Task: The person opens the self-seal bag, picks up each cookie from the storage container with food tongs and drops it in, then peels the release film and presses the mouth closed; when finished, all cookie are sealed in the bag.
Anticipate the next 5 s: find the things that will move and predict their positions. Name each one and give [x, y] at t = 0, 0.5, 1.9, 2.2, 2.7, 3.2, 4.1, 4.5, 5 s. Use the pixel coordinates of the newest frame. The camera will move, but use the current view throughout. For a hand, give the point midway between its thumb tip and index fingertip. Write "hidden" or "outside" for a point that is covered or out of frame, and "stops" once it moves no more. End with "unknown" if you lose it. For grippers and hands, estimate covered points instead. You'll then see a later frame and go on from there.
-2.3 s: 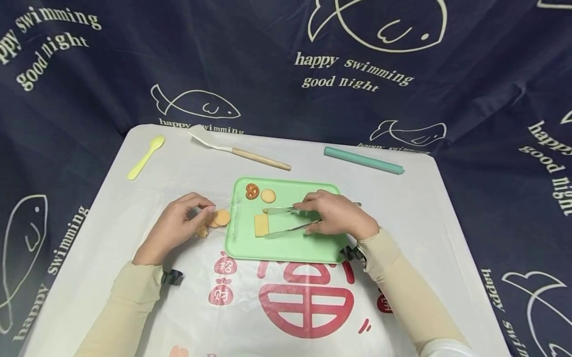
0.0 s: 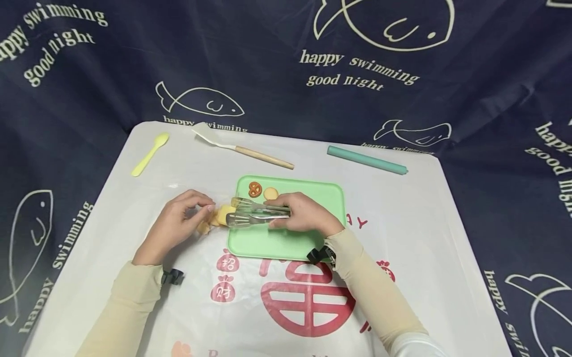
metal food tongs: [264, 212] [257, 210] [263, 218] [263, 212] [265, 213] [264, 214] [258, 209] [307, 198] [302, 198]
right hand: [271, 217] [264, 215] [273, 223] [273, 217] [270, 216] [267, 216] [264, 210] [311, 201] [306, 201]

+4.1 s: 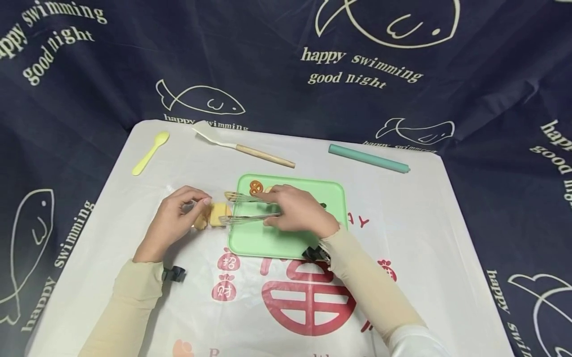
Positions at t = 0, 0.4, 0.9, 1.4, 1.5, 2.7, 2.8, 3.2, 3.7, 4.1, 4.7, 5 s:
metal food tongs: [259, 208] [309, 197] [304, 198] [313, 194] [310, 194] [281, 207] [270, 211] [250, 209] [254, 209] [287, 195] [283, 193] [292, 193]
small round cookie: [272, 192] [272, 192] [272, 192] [274, 187] [275, 187] [250, 206] [239, 212] [218, 211] stops
right hand: [266, 209] [312, 200] [307, 200] [316, 196] [315, 197] [289, 210] [278, 214] [253, 213] [260, 212] [289, 198] [287, 195] [297, 195]

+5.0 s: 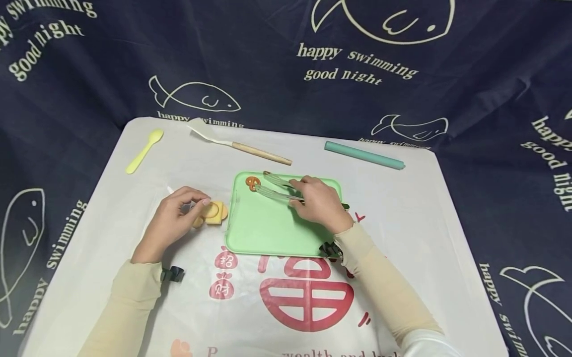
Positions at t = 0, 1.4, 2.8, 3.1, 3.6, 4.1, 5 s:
metal food tongs: [289, 190] [277, 190] [281, 232] [274, 231] [278, 231] [273, 231] [267, 211]
pretzel-shaped cookie: [253, 183] [247, 186] [243, 233] [241, 233] [237, 232] [235, 231] [229, 206]
right hand: [294, 193] [281, 192] [284, 234] [279, 234] [284, 233] [281, 234] [274, 216]

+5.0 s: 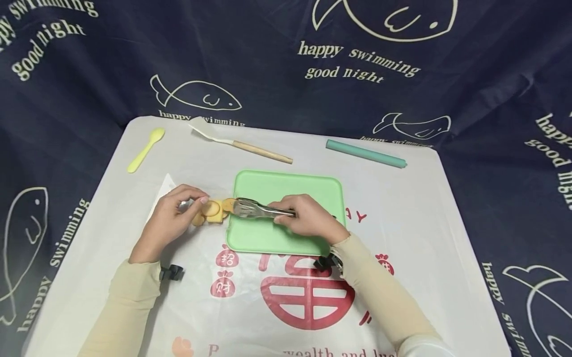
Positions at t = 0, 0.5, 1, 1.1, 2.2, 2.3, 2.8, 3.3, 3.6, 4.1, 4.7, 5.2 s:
metal food tongs: [268, 210] [230, 206] [296, 200] [339, 201] [374, 230] [365, 216] stops
pretzel-shaped cookie: [230, 205] hidden hidden hidden hidden hidden [198, 201] stops
left hand: [210, 200] [208, 200] [209, 198] [211, 199] [212, 199] [211, 198] [217, 238] [213, 202] [233, 182] [238, 187] stops
right hand: [275, 215] [242, 209] [302, 203] [339, 200] [376, 198] [361, 193] [267, 180] [251, 181] [257, 188] [247, 191] [241, 189] [242, 189]

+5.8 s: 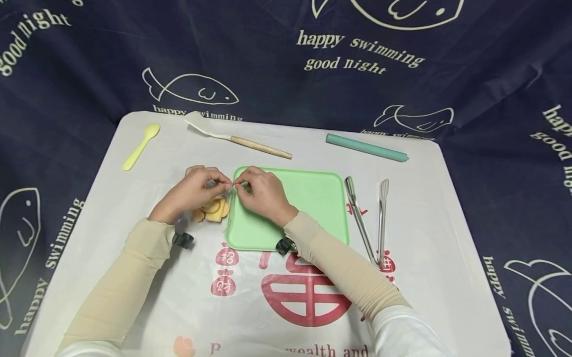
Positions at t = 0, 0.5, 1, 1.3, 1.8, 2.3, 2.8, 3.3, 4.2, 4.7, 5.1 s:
small round cookie: [212, 206] [212, 206] [212, 206] [213, 200] [218, 198] [219, 194] [216, 195] [216, 195] [216, 195] [216, 194] hidden
clear self-seal bag: [206, 205] [206, 206] [206, 204] [205, 202] [210, 201] [207, 201] [203, 202] [203, 201] [203, 201] [204, 198] [213, 185]
thin release film strip: hidden hidden [234, 191] [245, 215] [263, 274] [272, 267] stops
left hand: [234, 187] [235, 187] [231, 184] [224, 175] [230, 173] [222, 202] [229, 228] [226, 224] [225, 222] [220, 216] [196, 189]
right hand: [241, 185] [240, 186] [250, 191] [267, 230] [283, 303] [283, 230] [241, 169] [230, 173] [226, 178] [225, 178] [246, 156]

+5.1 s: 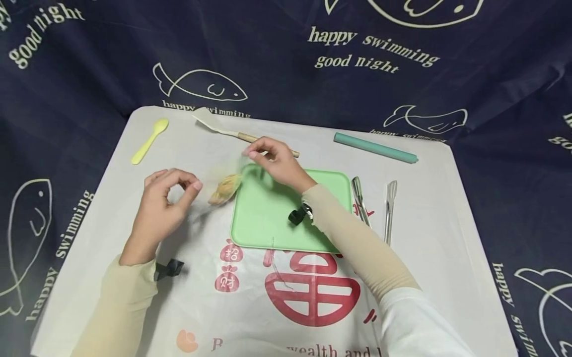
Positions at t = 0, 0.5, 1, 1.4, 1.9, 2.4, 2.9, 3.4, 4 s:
clear self-seal bag: [221, 181] [280, 152] [308, 145] [311, 146] [313, 147] [312, 152] [311, 159] [293, 174] [213, 212]
left hand: [204, 185] [243, 142] [274, 123] [271, 119] [278, 125] [284, 128] [284, 137] [259, 152] [188, 182]
right hand: [253, 153] [328, 129] [357, 129] [358, 129] [357, 131] [357, 133] [355, 146] [334, 159] [245, 183]

